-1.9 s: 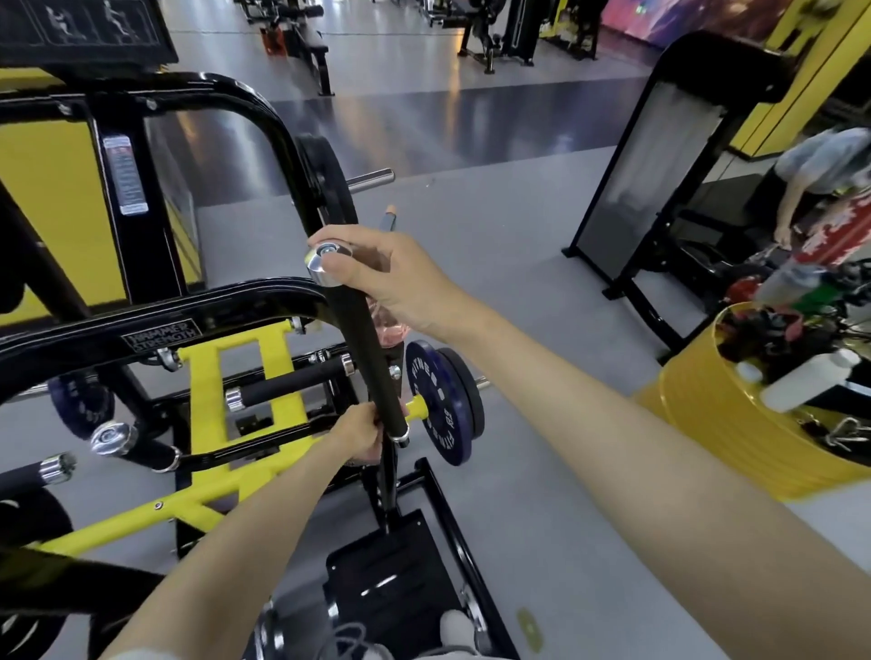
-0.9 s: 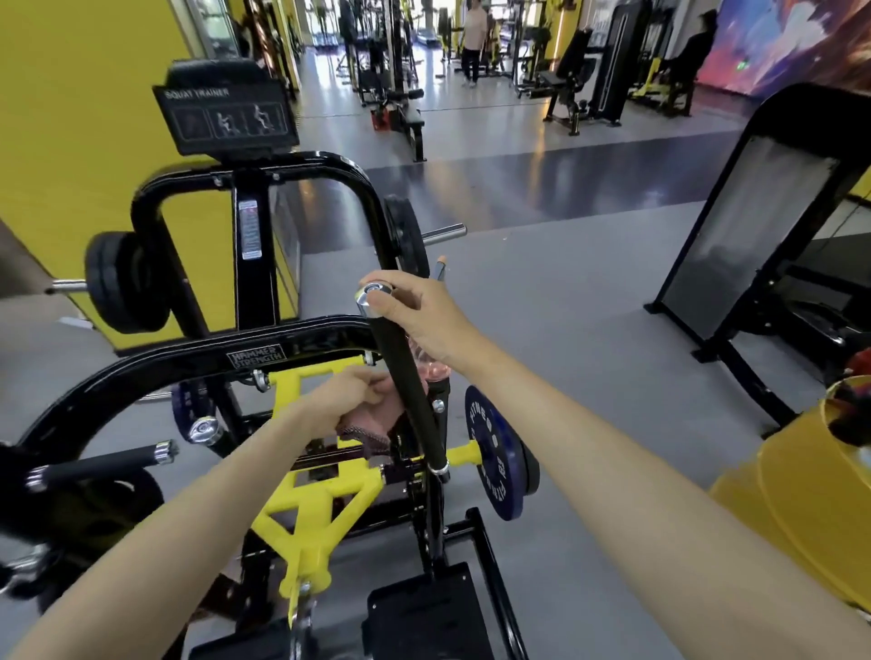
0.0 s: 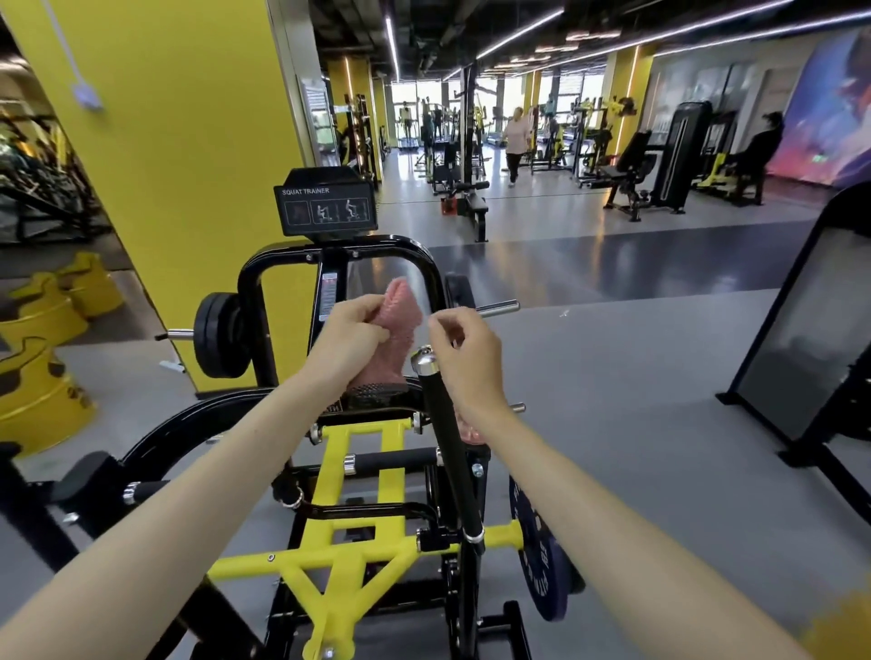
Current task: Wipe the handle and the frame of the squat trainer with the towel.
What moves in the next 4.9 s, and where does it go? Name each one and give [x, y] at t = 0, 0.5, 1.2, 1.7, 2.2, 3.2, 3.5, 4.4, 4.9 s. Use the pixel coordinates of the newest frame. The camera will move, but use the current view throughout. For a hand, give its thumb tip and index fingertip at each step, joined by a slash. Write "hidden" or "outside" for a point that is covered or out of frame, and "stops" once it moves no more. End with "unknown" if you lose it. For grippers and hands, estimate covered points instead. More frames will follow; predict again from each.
pink towel: [389, 337] [475, 334] [453, 401] [464, 444] [476, 499] [497, 553] [468, 578] [447, 557] [458, 572]
left hand: [384, 332]/[409, 305] [419, 321]/[431, 295] [425, 326]/[446, 330] [422, 330]/[443, 331] [420, 337]/[439, 341] [421, 344]/[439, 348] [430, 342]/[448, 345] [446, 522]/[449, 524] [456, 535]/[472, 534]
right hand: [431, 319]/[428, 315] [477, 330]/[476, 322] [460, 377]/[446, 389] [476, 448]/[464, 447] [487, 498]/[470, 494] [496, 531]/[490, 530] [480, 551]/[474, 554] [464, 572]/[466, 540] [493, 558]/[494, 535]

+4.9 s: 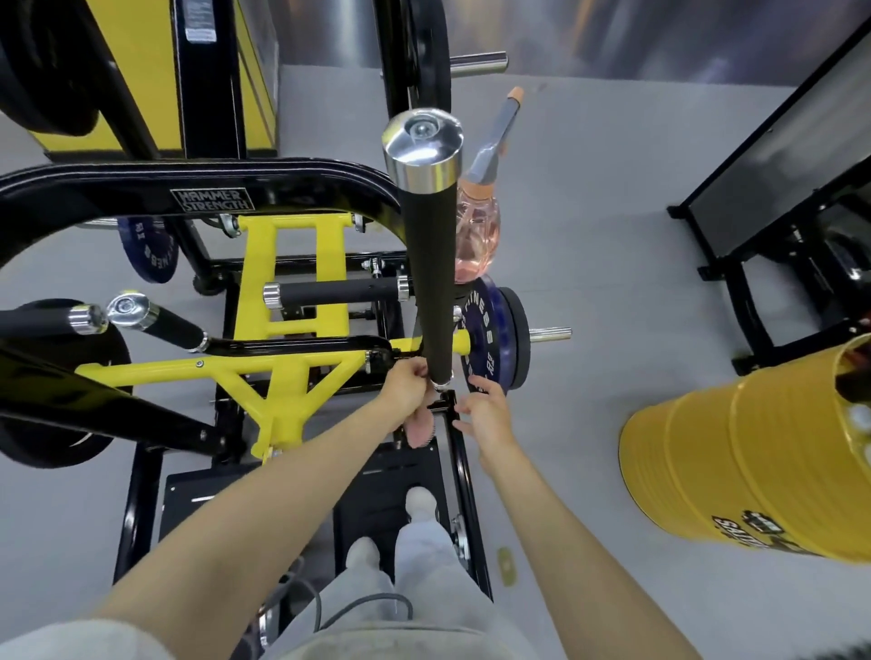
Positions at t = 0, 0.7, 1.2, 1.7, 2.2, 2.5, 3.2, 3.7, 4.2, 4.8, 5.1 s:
pink towel: [421, 419] [412, 378] [430, 388] [449, 397] [465, 400] [462, 378] [441, 368] [384, 381] [367, 426] [415, 407] [394, 409]
left hand: [418, 379]/[438, 381] [407, 380]/[421, 375] unknown
right hand: [463, 408]/[464, 382] [471, 412]/[456, 391] [459, 410]/[447, 398] [458, 400]/[452, 399] [482, 397]/[474, 400] [481, 384]/[477, 378] [476, 385]/[472, 375] [456, 416]/[447, 420] [374, 414]/[386, 402] [411, 386]/[406, 382] [398, 390]/[392, 383]

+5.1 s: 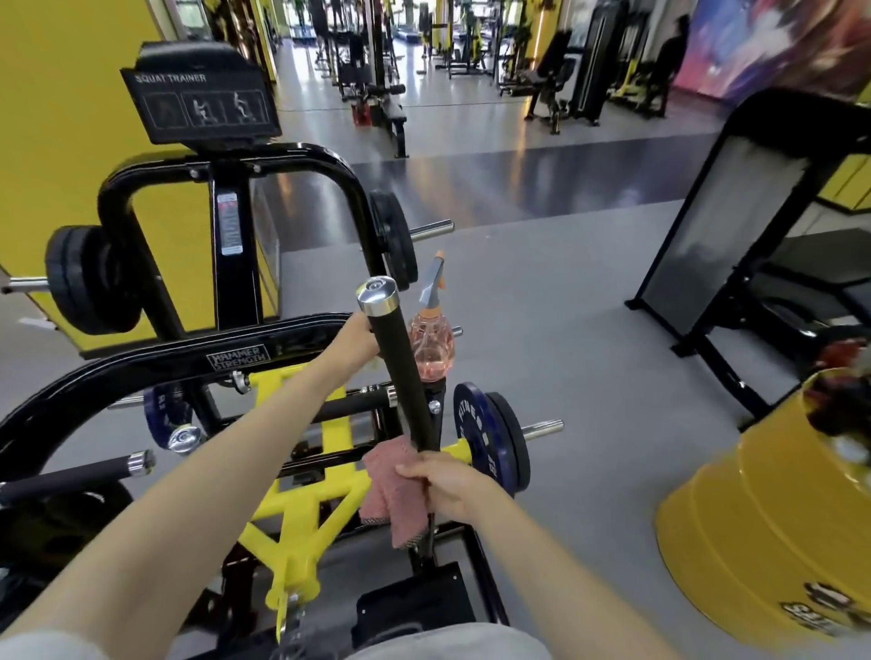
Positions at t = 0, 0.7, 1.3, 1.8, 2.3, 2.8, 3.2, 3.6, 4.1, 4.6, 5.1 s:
pink towel: [395, 490] [371, 490] [339, 551] [407, 547] [383, 538] [390, 519] [354, 494] [357, 494] [357, 483] [335, 442] [276, 413]
pink spray bottle: [430, 337] [403, 340] [328, 483] [342, 511] [293, 529] [318, 466] [356, 424] [389, 387] [425, 349] stops
left hand: [407, 334]/[403, 323] [388, 332]/[389, 326] [348, 430]/[335, 434] [349, 458]/[340, 452] [316, 473]/[307, 470] [343, 419]/[342, 416] unknown
right hand: [396, 473]/[391, 468] [372, 470]/[374, 464] [335, 456]/[305, 502] [376, 509]/[384, 523] [364, 496]/[366, 503] [371, 478]/[375, 493] [334, 466]/[339, 471] [342, 461]/[344, 466] [348, 455]/[341, 459] [331, 430]/[364, 394] [348, 430]/[341, 411]

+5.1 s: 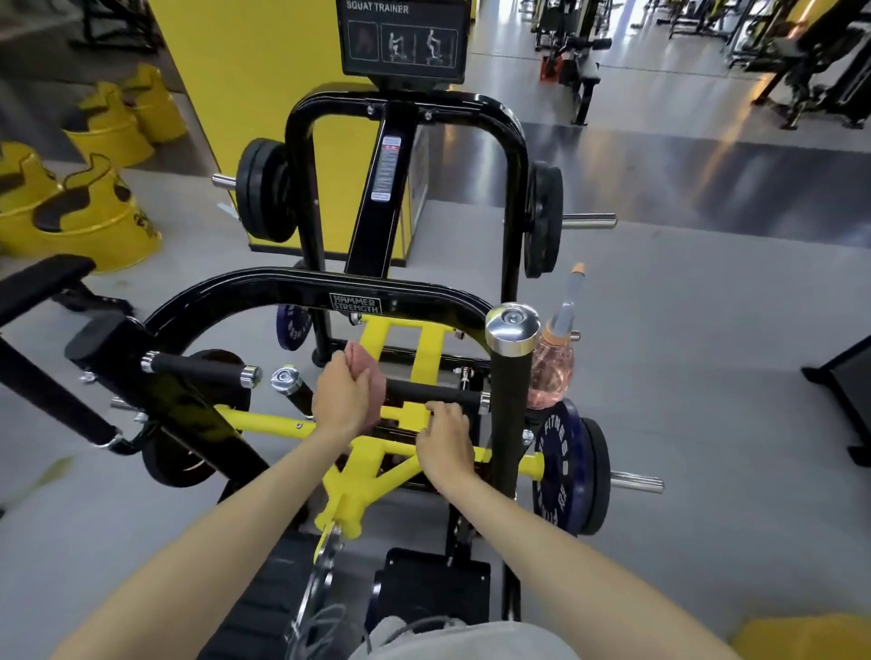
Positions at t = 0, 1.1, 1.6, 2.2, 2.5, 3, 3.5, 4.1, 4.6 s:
pink towel: [367, 381] [387, 385] [380, 402] [394, 420] [379, 370] [454, 389] [478, 398] [403, 379] [427, 376]
left hand: [362, 366]/[354, 372] [385, 374]/[407, 374] [374, 406]/[391, 399] [378, 409]/[391, 404] [371, 365]/[375, 365] [437, 396]/[454, 390] [450, 426]/[485, 403] [388, 408]/[407, 384] [420, 372]/[429, 385]
right hand: [429, 424]/[428, 400] [423, 421]/[425, 376] [421, 431]/[425, 375] [420, 434]/[424, 377] [425, 431]/[426, 376] [455, 453]/[489, 404] [448, 455]/[486, 406] [455, 443]/[491, 400] [459, 440]/[483, 390]

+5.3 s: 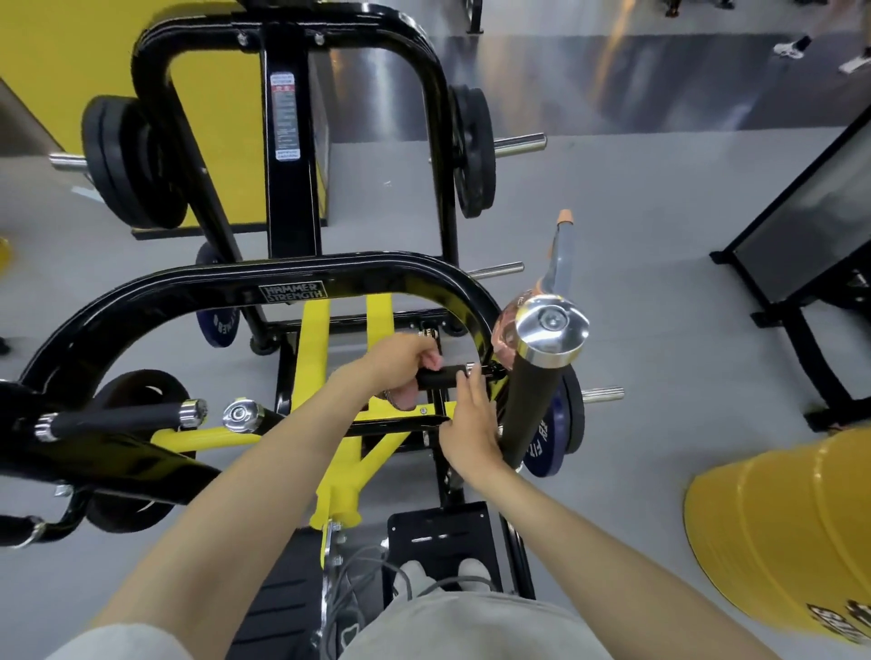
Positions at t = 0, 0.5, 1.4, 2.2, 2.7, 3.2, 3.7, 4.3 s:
pink towel: [411, 385] [356, 391] [460, 401] [393, 415] [437, 411] [451, 416] [402, 418] [389, 349]
left hand: [411, 356]/[432, 364] [343, 376]/[352, 377] [460, 394]/[472, 393] [367, 404]/[371, 387] [416, 400]/[422, 389] [457, 403]/[472, 396] [395, 403]/[405, 400] [384, 343]/[386, 325]
right hand: [455, 418]/[465, 363] [455, 422]/[469, 365] [454, 421]/[464, 361] [459, 423]/[460, 365] [452, 415]/[464, 364] [449, 405]/[464, 365] [415, 423]/[443, 374] [438, 436]/[435, 399]

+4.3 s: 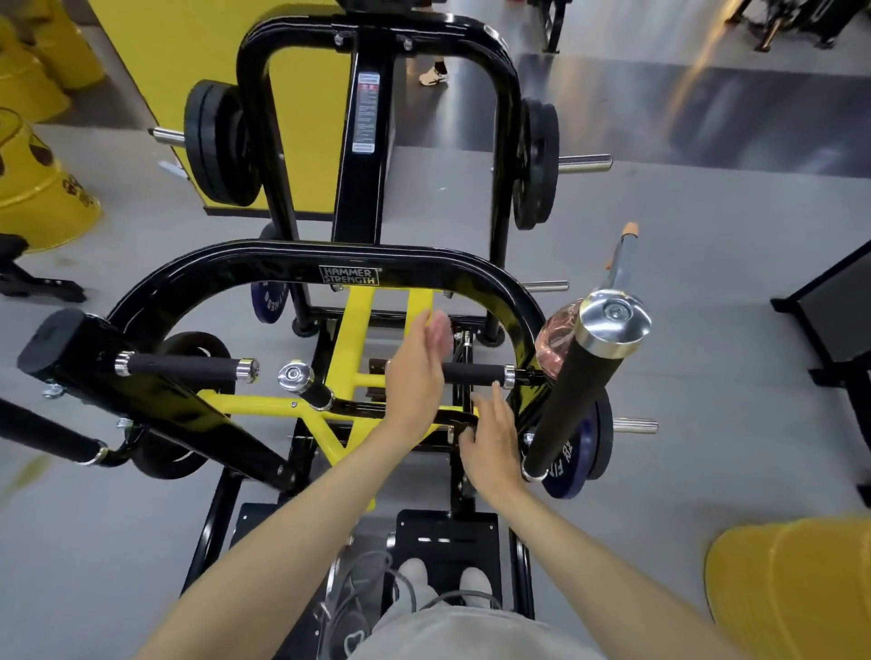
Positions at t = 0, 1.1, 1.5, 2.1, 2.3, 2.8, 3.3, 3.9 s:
pink towel: [438, 336] [497, 376] [520, 381] [508, 405] [504, 412] [506, 413] [504, 412] [513, 345]
left hand: [435, 329]/[439, 313] [528, 358]/[516, 372] [517, 386]/[526, 378] [503, 434]/[511, 432] [499, 398]/[511, 394] [505, 406]/[517, 401] [504, 407]/[518, 403] [506, 344]/[517, 343]
right hand: [471, 429]/[472, 394] [491, 440]/[512, 399] [492, 442]/[517, 397] [501, 449]/[517, 391] [492, 438]/[517, 386] [498, 448]/[524, 392] [497, 448]/[522, 393] [493, 445]/[516, 392]

